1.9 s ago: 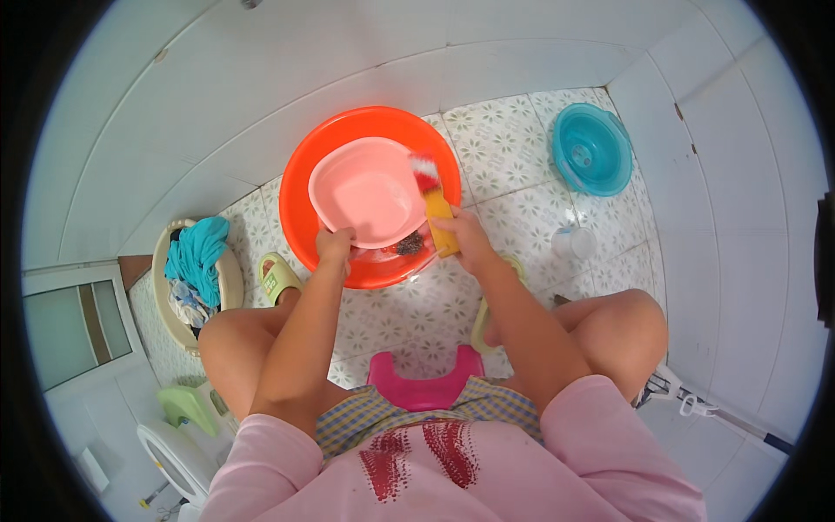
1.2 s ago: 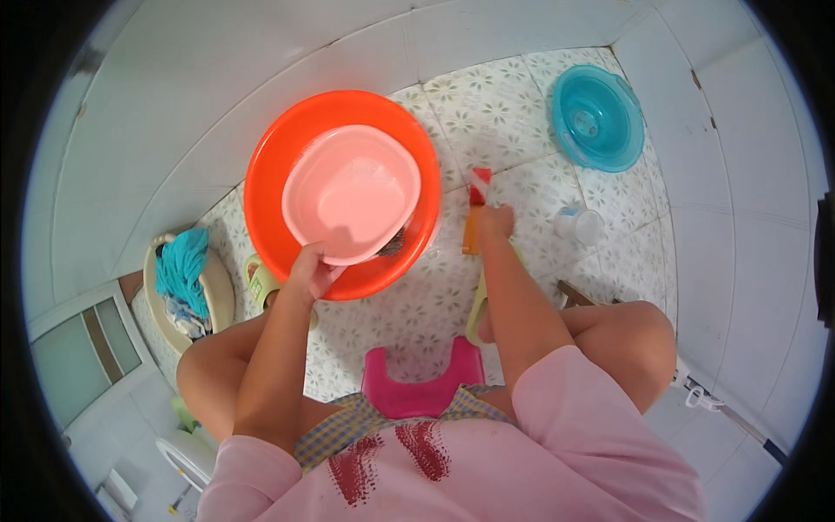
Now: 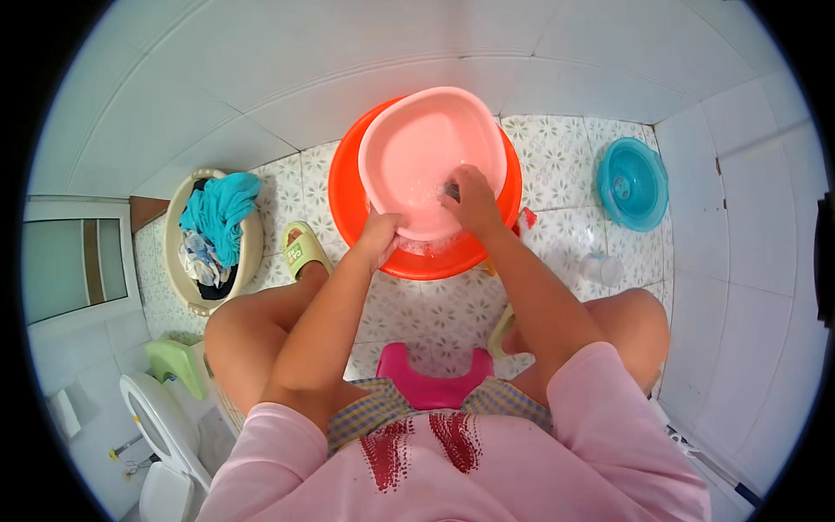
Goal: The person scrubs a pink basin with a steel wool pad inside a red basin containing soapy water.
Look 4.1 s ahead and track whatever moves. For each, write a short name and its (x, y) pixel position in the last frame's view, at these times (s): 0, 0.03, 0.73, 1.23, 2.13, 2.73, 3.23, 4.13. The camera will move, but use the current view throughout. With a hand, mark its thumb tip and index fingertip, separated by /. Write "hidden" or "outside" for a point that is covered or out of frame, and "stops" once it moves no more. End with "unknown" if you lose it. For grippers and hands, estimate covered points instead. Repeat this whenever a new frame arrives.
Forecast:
pink plastic basin: (432, 162) (432, 156) (423, 112) (400, 95) (394, 105) (387, 107) (413, 117) (428, 125)
steel wool pad: (451, 191) (446, 191) (450, 135) (437, 111) (392, 163) (424, 144) (462, 137) (458, 149)
left hand: (403, 220)/(399, 197) (401, 217)/(393, 188) (386, 188)/(380, 157) (371, 175)/(364, 144) (359, 182)/(349, 147) (357, 188)/(347, 149) (373, 192)/(369, 158) (384, 197)/(379, 162)
right hand: (446, 194)/(454, 179) (447, 192)/(451, 178) (460, 160)/(446, 136) (441, 142)/(429, 121) (421, 196)/(400, 164) (431, 192)/(405, 158) (454, 187)/(433, 140) (450, 199)/(433, 150)

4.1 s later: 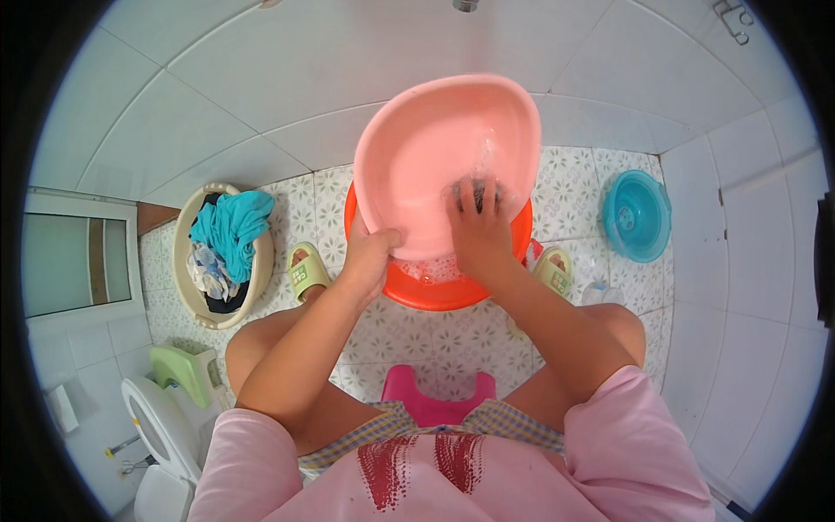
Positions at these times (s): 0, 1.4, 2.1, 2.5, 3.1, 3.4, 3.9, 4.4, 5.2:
pink plastic basin: (446, 166) (427, 151) (406, 161) (394, 144) (399, 141) (395, 139) (415, 147) (435, 152) (427, 156)
steel wool pad: (475, 192) (439, 201) (451, 211) (430, 216) (414, 227) (439, 181) (422, 216) (432, 217) (423, 232)
left hand: (402, 236)/(397, 199) (389, 220)/(381, 192) (366, 192)/(379, 193) (369, 217)/(365, 188) (379, 217)/(372, 192) (377, 214)/(369, 190) (386, 223)/(380, 194) (400, 225)/(396, 200) (397, 227)/(405, 214)
right hand: (462, 235)/(449, 188) (442, 246)/(422, 205) (448, 230)/(432, 221) (442, 244)/(419, 218) (428, 237)/(417, 224) (448, 195)/(438, 179) (432, 231)/(422, 206) (438, 235)/(431, 207) (430, 251)/(418, 222)

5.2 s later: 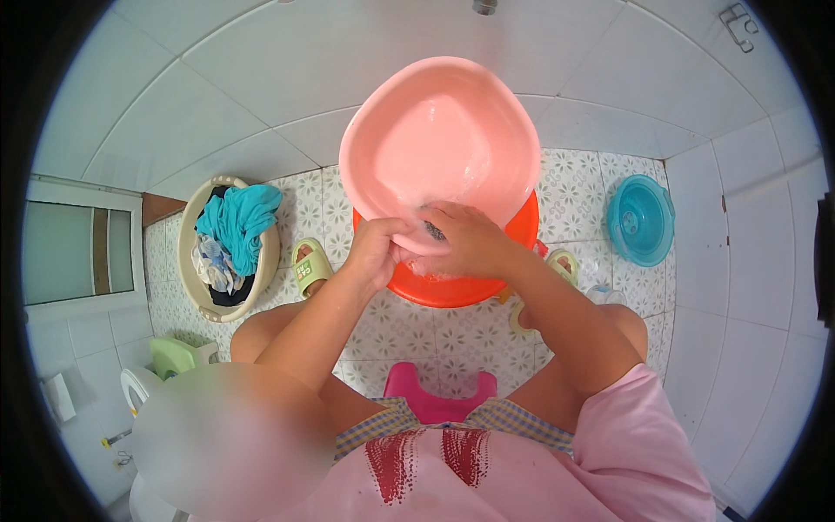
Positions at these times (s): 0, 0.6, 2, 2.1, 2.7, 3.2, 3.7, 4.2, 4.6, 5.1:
steel wool pad: (433, 228) (472, 184) (430, 220) (474, 186) (445, 212) (432, 213) (425, 221) stops
left hand: (408, 222)/(416, 210) (395, 207)/(400, 187) (407, 223)/(401, 194) (407, 223)/(400, 191) (406, 220)/(401, 189) (406, 218)/(403, 189) (395, 192)/(405, 188) (396, 191)/(409, 192) (393, 191)/(410, 196) (391, 192)/(415, 198)
right hand: (439, 247)/(428, 218) (476, 225)/(462, 194) (457, 230)/(429, 207) (474, 216)/(452, 194) (452, 225)/(435, 198) (440, 224)/(426, 203) (431, 233)/(411, 199) (434, 241)/(413, 212) (433, 242)/(418, 218) (423, 250)/(413, 217)

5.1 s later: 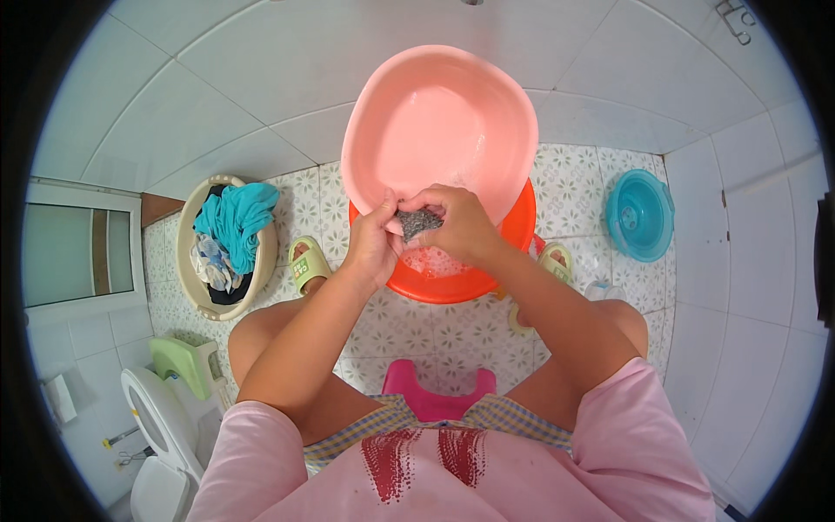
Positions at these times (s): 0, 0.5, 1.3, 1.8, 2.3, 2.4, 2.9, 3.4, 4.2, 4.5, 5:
pink plastic basin: (438, 141) (444, 142) (463, 163) (468, 173) (479, 180) (477, 169) (481, 170) (480, 166) (480, 177) (478, 170) (469, 161)
steel wool pad: (419, 223) (423, 224) (432, 222) (428, 223) (424, 216) (416, 205) (421, 206) (423, 206) (450, 233) (431, 218) (430, 218)
left hand: (384, 188)/(408, 194) (385, 189)/(409, 195) (415, 229)/(420, 205) (421, 240)/(428, 215) (428, 245)/(435, 218) (428, 245)/(436, 220) (432, 246)/(440, 219) (432, 241)/(439, 216) (424, 243)/(430, 215) (431, 245)/(439, 215) (427, 236)/(432, 203)
right hand: (417, 246)/(406, 213) (424, 249)/(419, 216) (439, 227)/(426, 213) (437, 235)/(419, 214) (440, 233)/(416, 209) (432, 226)/(411, 200) (430, 227)/(415, 197) (433, 225)/(414, 197) (456, 238)/(444, 217) (438, 225)/(427, 202) (442, 226)/(427, 203)

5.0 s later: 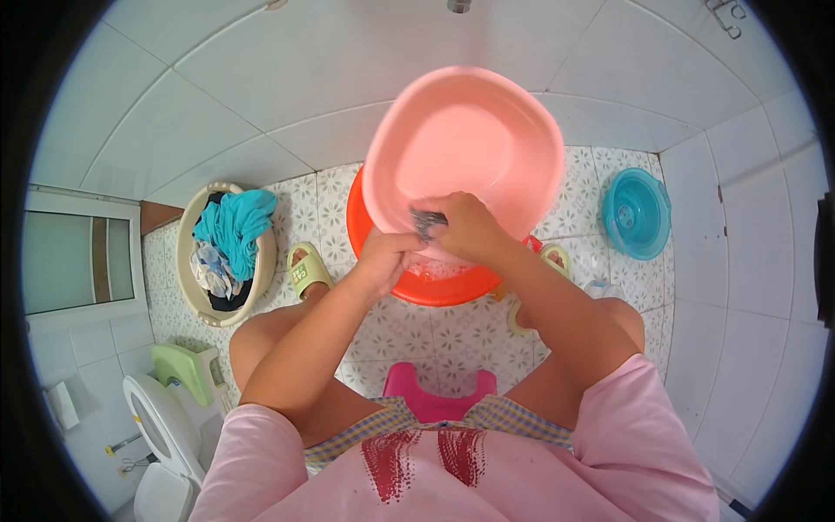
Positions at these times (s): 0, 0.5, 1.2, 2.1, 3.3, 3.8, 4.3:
pink plastic basin: (463, 164) (441, 159) (433, 151) (430, 141) (417, 135) stops
steel wool pad: (427, 222) (435, 213) (464, 182) (466, 176) (420, 221) (451, 193) (459, 184)
left hand: (423, 239)/(427, 207) (393, 201)/(413, 197) (393, 223)/(391, 187) (381, 188)/(387, 179) (387, 199)/(375, 178) (383, 210)/(370, 178) (383, 212)/(371, 176)
right hand: (438, 229)/(423, 206) (455, 244)/(423, 221) (460, 215)/(447, 197) (464, 201)/(454, 185) (439, 228)/(422, 216) (459, 204)/(448, 193) (461, 210)/(448, 193)

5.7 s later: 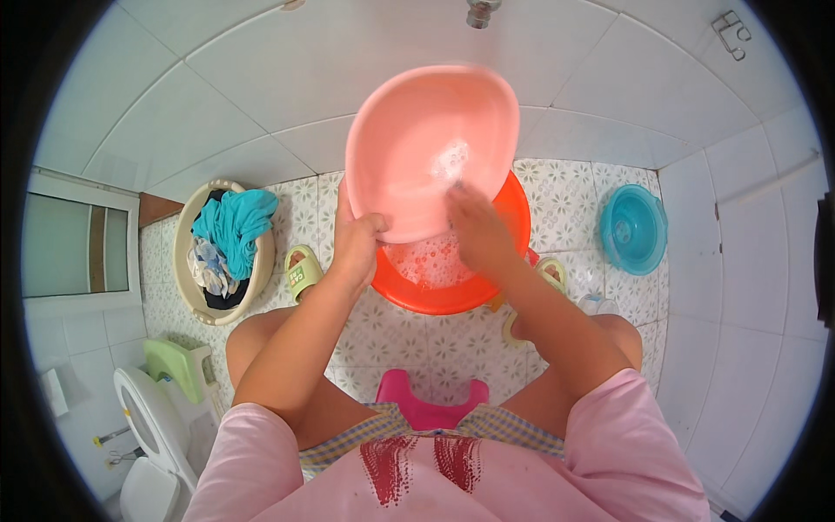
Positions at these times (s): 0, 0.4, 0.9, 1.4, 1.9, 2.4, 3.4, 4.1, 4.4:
pink plastic basin: (432, 151) (434, 156) (432, 157) (431, 155) (421, 156) (427, 152) (453, 168) (434, 151) (426, 142)
steel wool pad: (461, 189) (474, 187) (447, 225) (429, 219) (441, 214) (423, 231) (450, 206) (445, 221) (424, 227)
left hand: (385, 221)/(370, 175) (388, 224)/(371, 175) (389, 227)/(374, 179) (379, 187)/(389, 180) (364, 182)/(381, 182) (391, 210)/(391, 189) (407, 234)/(406, 206) (395, 222)/(393, 195) (392, 218)/(391, 195)
right hand: (468, 227)/(449, 197) (468, 234)/(451, 196) (458, 241)/(444, 209) (439, 240)/(430, 233) (447, 240)/(441, 235) (432, 253)/(428, 213) (460, 226)/(447, 209) (451, 239)/(435, 221) (438, 247)/(414, 229)

